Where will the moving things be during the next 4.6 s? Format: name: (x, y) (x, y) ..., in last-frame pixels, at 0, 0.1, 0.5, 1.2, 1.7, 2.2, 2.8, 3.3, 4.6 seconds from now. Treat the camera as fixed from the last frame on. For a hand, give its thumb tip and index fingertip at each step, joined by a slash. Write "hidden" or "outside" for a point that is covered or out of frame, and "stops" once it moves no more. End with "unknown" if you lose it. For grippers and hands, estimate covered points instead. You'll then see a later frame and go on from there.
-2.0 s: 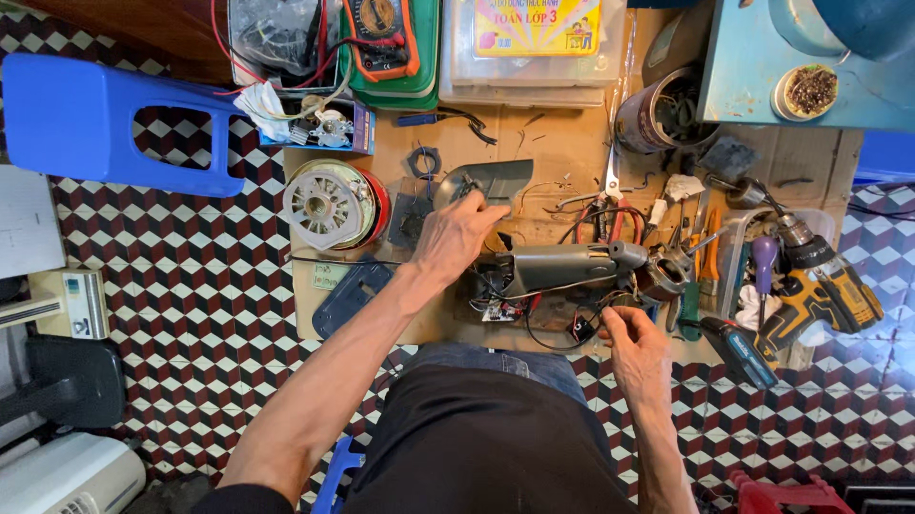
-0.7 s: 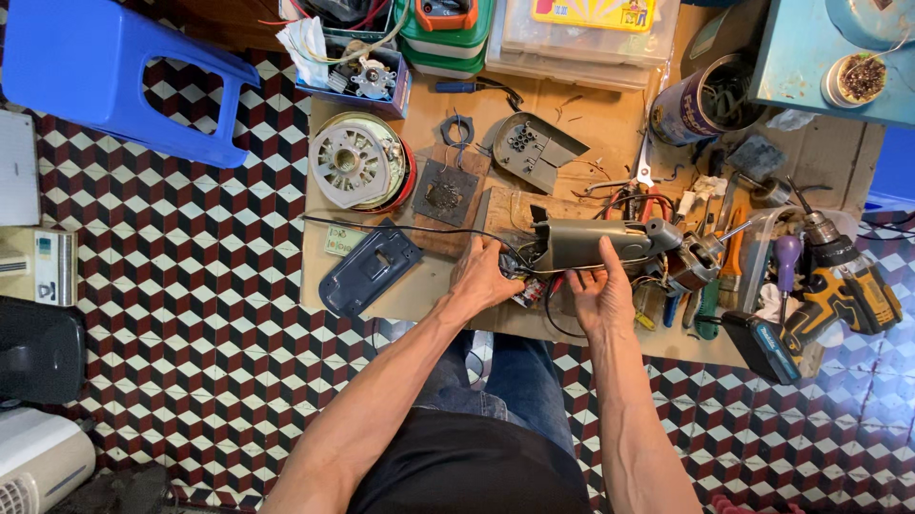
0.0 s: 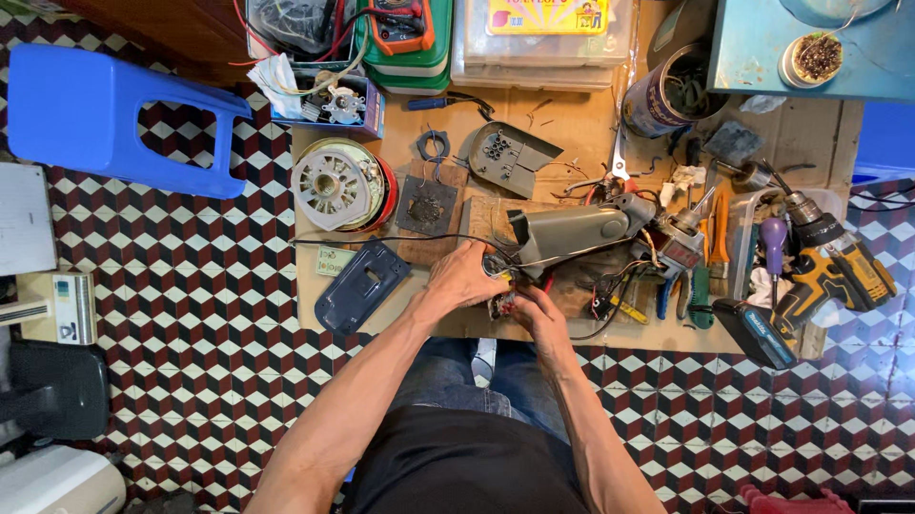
green circuit board: (500, 290) (498, 286) (494, 265) (490, 262) (481, 263) (485, 278) (498, 307) (523, 320) (504, 312)
small dark plastic piece: hidden hidden hidden hidden hidden (501, 242) (492, 252) (479, 267) (658, 151)
left hand: (506, 282)/(489, 248) (500, 279)/(489, 246) (492, 267)/(481, 233) (490, 256)/(493, 237) (481, 246)/(456, 217) (426, 251)/(475, 258) (504, 261)/(487, 232) (490, 286)/(467, 243) (606, 179)/(601, 147)
right hand: (522, 298)/(517, 285) (508, 302)/(507, 281) (495, 277)/(495, 262) (483, 278)/(479, 263) (500, 280)/(493, 268) (512, 286)/(499, 278) (526, 300)/(508, 292) (541, 302)/(520, 298) (518, 303)/(502, 294)

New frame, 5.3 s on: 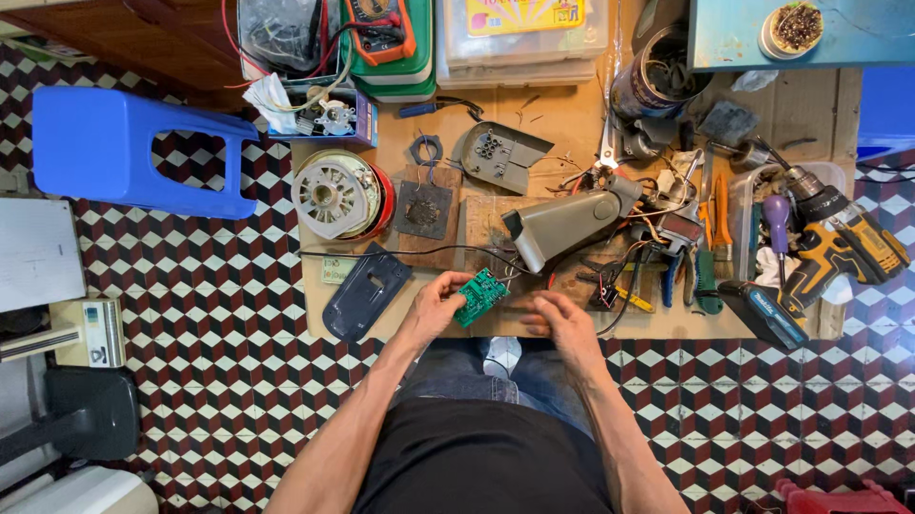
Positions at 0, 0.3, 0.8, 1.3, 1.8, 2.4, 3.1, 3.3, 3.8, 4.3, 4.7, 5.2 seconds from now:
grey fan neck housing with motor: (570, 221) (570, 221) (570, 221) (570, 221) (570, 220) (579, 230) (592, 247) (590, 247) (622, 223) stops
grey control panel cover: (505, 154) (505, 154) (505, 154) (505, 154) (505, 154) (505, 154) (504, 158) (507, 151) (479, 171) (487, 168) (503, 164) (473, 174)
green circuit board: (479, 296) (477, 303) (492, 304) (501, 313) (494, 281) stops
black power cord: (389, 253) (389, 253) (384, 266) (359, 271) (362, 227) stops
left hand: (464, 297)/(475, 279) (467, 292)/(471, 281) (493, 302)/(484, 300) (515, 326)/(504, 313) (545, 247)/(506, 200) (543, 275)/(521, 213) (475, 136)/(464, 122) (475, 139)/(468, 129) (448, 203)/(448, 176) (414, 178)/(486, 159) (440, 121)/(528, 131) (422, 138)/(509, 152)
right hand: (540, 301)/(534, 293) (534, 294)/(542, 273) (537, 289)/(541, 278) (540, 286)/(545, 274) (601, 230)/(605, 232) (610, 202)/(607, 211) (632, 231)/(623, 233) (632, 228)/(622, 232) (673, 207)/(655, 208) (672, 210)/(654, 208) stops

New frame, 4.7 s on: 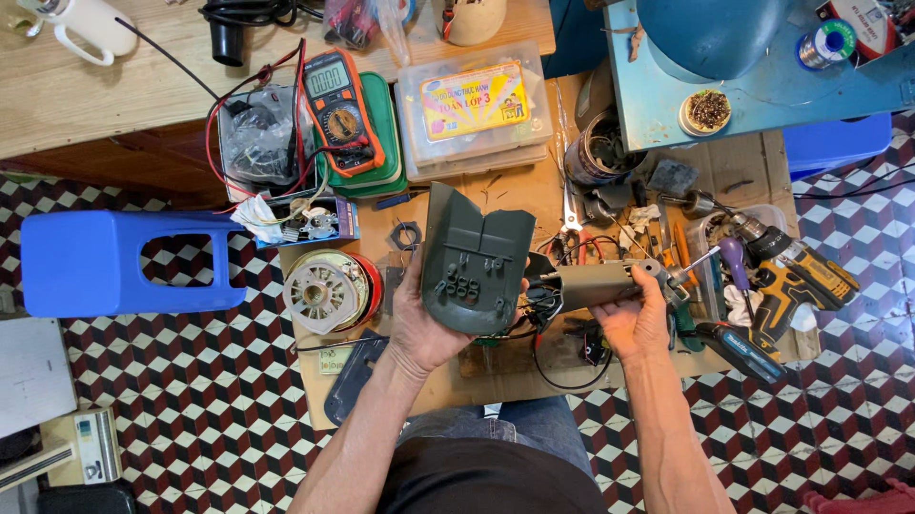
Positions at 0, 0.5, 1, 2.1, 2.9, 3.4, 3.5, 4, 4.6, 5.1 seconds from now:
grey fan neck housing with motor: (596, 283) (598, 284) (603, 294) (594, 295) (557, 302) (545, 302) stops
grey control panel cover: (476, 263) (451, 272) (479, 289) (501, 302) (463, 308) (461, 310) (462, 310) (463, 305) (461, 306) (455, 307)
left hand: (414, 241)/(494, 233) (400, 254)/(480, 248) (432, 265)/(510, 267) (498, 347)/(510, 256) (468, 341)/(479, 273) (461, 347)/(476, 274) (459, 347)/(477, 274) (459, 337)/(479, 273) (456, 335)/(482, 273) (461, 328)/(481, 272)
right hand: (638, 272)/(621, 265) (638, 272)/(621, 266) (641, 281)/(624, 274) (636, 282)/(622, 276) (588, 288)/(587, 284) (573, 294)/(579, 286) stops

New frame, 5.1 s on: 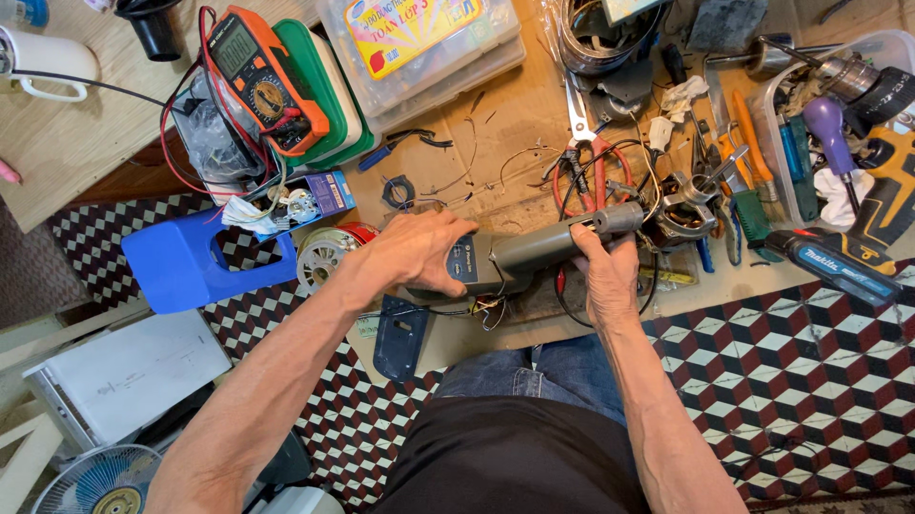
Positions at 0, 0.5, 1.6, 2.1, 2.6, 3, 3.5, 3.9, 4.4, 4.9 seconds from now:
left hand: (453, 293)/(471, 224) (454, 234)/(458, 226) (460, 234)/(464, 230) (458, 232)/(461, 230) (465, 232)/(466, 230) (464, 233)/(467, 227) (469, 229)/(471, 225) (483, 220)/(475, 202) (389, 253)/(424, 230) (504, 294)/(495, 288)
right hand: (581, 230)/(594, 213) (581, 228)/(594, 215) (581, 229)/(592, 216) (581, 228)/(593, 213) (580, 228)/(591, 212) (582, 229)/(593, 212) (513, 294)/(514, 236) (479, 308)/(455, 208) (490, 303)/(470, 213) (480, 296)/(462, 211)

